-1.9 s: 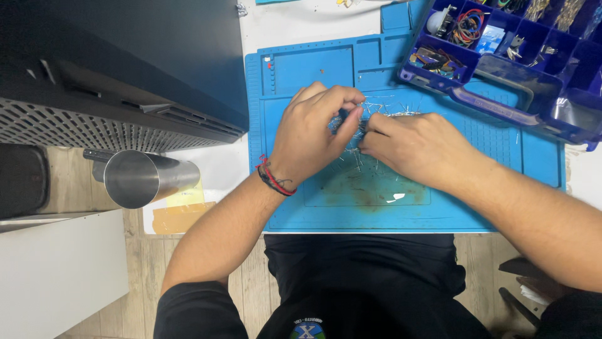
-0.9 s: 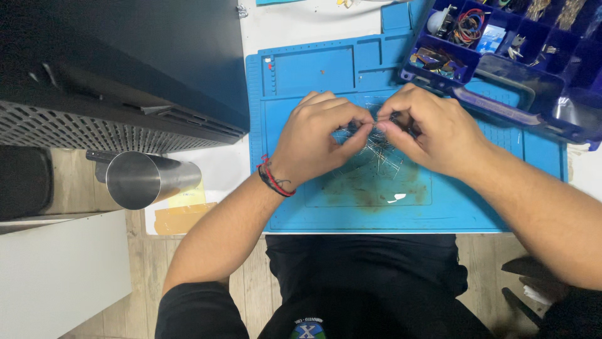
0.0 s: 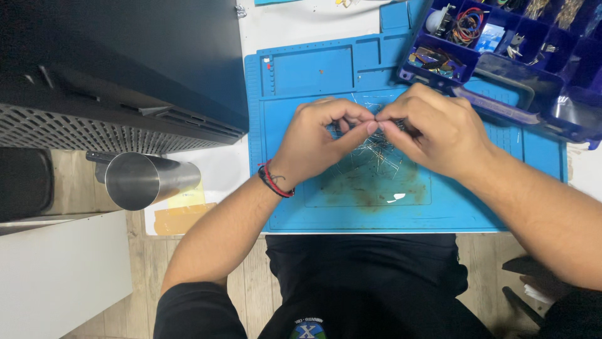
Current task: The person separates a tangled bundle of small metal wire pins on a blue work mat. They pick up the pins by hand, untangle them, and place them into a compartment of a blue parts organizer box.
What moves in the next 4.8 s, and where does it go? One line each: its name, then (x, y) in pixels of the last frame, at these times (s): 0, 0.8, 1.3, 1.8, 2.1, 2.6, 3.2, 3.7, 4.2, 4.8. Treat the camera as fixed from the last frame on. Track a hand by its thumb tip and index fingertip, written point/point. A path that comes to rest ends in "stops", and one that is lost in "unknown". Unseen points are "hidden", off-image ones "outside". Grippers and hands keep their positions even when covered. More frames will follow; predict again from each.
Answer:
right hand: (381, 117)/(381, 119) (384, 118)/(387, 127) (382, 116)/(381, 119) (384, 113)/(384, 117) (387, 115)/(389, 120) (387, 118)/(396, 111) (379, 129)/(380, 118) (379, 120)/(382, 112) (388, 109)/(393, 106) (390, 108)/(395, 107)

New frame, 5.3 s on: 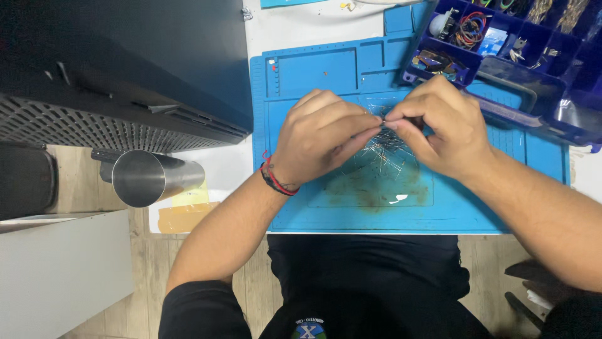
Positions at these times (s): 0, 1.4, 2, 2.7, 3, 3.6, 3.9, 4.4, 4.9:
thin metal wire pin: (384, 121) (380, 105) (379, 115) (494, 47) hidden hidden hidden hidden hidden
left hand: (378, 130)/(376, 122) (363, 110)/(355, 91) (373, 120)/(371, 117) (364, 110)/(361, 113) (366, 112)/(363, 114) (344, 120)/(363, 111) (357, 137)/(362, 114) (356, 123)/(353, 127) (375, 127)/(371, 121)
right hand: (388, 119)/(392, 115) (393, 103)/(394, 96) (381, 118)/(386, 106) (518, 39)/(506, 44) outside (538, 14)/(564, 22) (397, 139)/(392, 117) (393, 129)/(398, 124) (386, 121)/(390, 119)

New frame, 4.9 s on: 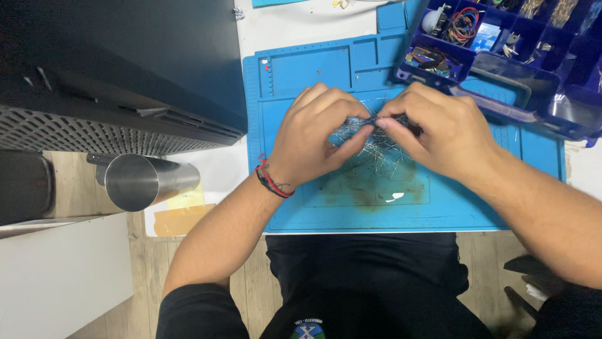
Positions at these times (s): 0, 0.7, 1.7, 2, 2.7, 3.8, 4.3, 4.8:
thin metal wire pin: (373, 120) (382, 122) (382, 128) (381, 126) (378, 120) (384, 116) hidden hidden
left hand: (370, 125)/(366, 119) (376, 131)/(379, 122) (377, 133)/(380, 125) (376, 130)/(379, 124) (372, 126)/(375, 121) (375, 126)/(371, 111) (371, 119)/(369, 110) (348, 123)/(366, 106)
right hand: (382, 119)/(385, 117) (383, 120)/(390, 119) (384, 123)/(386, 122) (383, 121)/(386, 121) (381, 122)/(390, 114) (403, 106)/(398, 109) outside outside/(550, 49)

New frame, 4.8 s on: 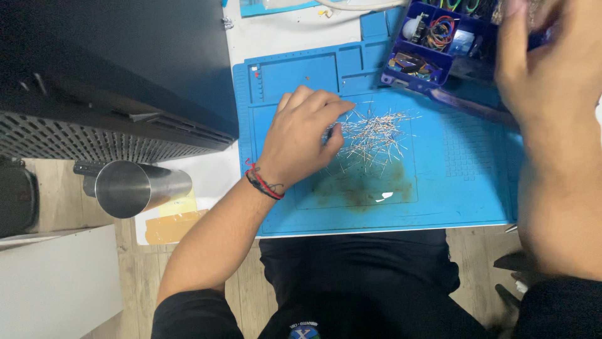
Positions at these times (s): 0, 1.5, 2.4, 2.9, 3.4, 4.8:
left hand: (335, 126)/(352, 110) (328, 126)/(329, 127) (327, 124)/(326, 128) (324, 130)/(327, 130) (329, 131)/(330, 134) (364, 134)/(364, 120)
right hand: (502, 10)/(518, 54) (366, 109)/(372, 113) (371, 102)/(371, 91) (530, 11)/(548, 8) outside/(590, 12) (370, 126)/(372, 127)

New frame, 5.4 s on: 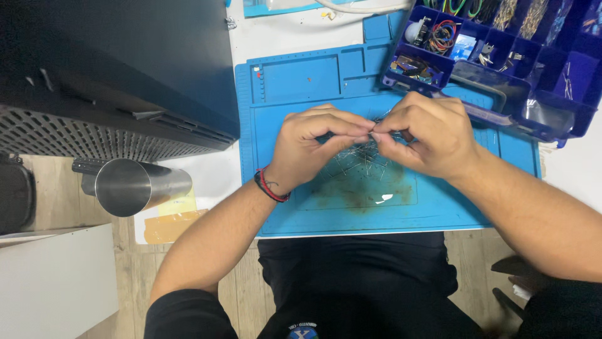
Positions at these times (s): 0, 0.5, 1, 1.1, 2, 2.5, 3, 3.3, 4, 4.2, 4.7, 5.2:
thin metal wire pin: (372, 132) (371, 133) (376, 140) (376, 140) (370, 134) (370, 132) (366, 135) (367, 136) (367, 130) (367, 130) (366, 128) (393, 110)
left hand: (368, 138)/(368, 134) (366, 134)/(361, 131) (371, 142)/(370, 143) (371, 143)/(369, 141) (366, 138)/(370, 131) (365, 135)/(369, 127) (360, 131)/(362, 129) (360, 132)/(361, 130) (362, 131)/(363, 129) (362, 132)/(365, 130) (362, 133)/(367, 128) (359, 126)/(359, 111)
right hand: (372, 128)/(379, 132) (370, 126)/(375, 133) (370, 136)/(381, 137) (369, 136)/(381, 138) (370, 130)/(376, 135) (372, 124)/(378, 130) (369, 130)/(372, 132) (370, 130)/(371, 134) (370, 125)/(371, 127) (372, 125)/(373, 128) (373, 124)/(372, 128) (403, 107)/(408, 111)

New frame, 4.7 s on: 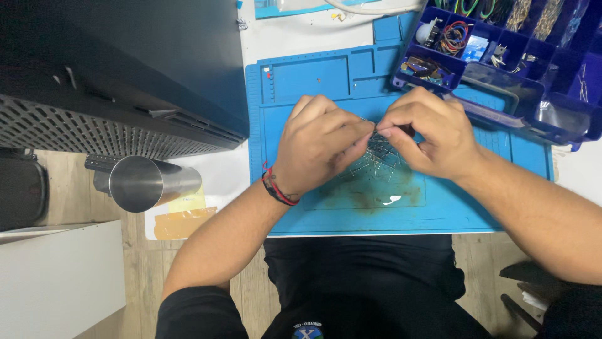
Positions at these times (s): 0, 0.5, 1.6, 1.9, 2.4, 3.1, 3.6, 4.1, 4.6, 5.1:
thin metal wire pin: (375, 128) (403, 111) hidden hidden hidden hidden hidden hidden hidden hidden
thin metal wire pin: hidden hidden hidden hidden hidden (375, 129) (374, 128) (388, 121) hidden hidden
left hand: (371, 133)/(376, 128) (368, 126)/(369, 111) (347, 127)/(363, 119) (359, 146)/(366, 115) (357, 147)/(356, 134) (368, 135)/(367, 133) (368, 135)/(370, 130) (371, 137)/(374, 125) (373, 134)/(369, 122) (373, 138)/(371, 128)
right hand: (382, 125)/(381, 129) (413, 107)/(418, 112) (475, 60)/(473, 43) (392, 151)/(386, 114) (393, 139)/(394, 133) (385, 127)/(389, 129) (383, 124)/(380, 123) (393, 117)/(393, 120) outside unknown

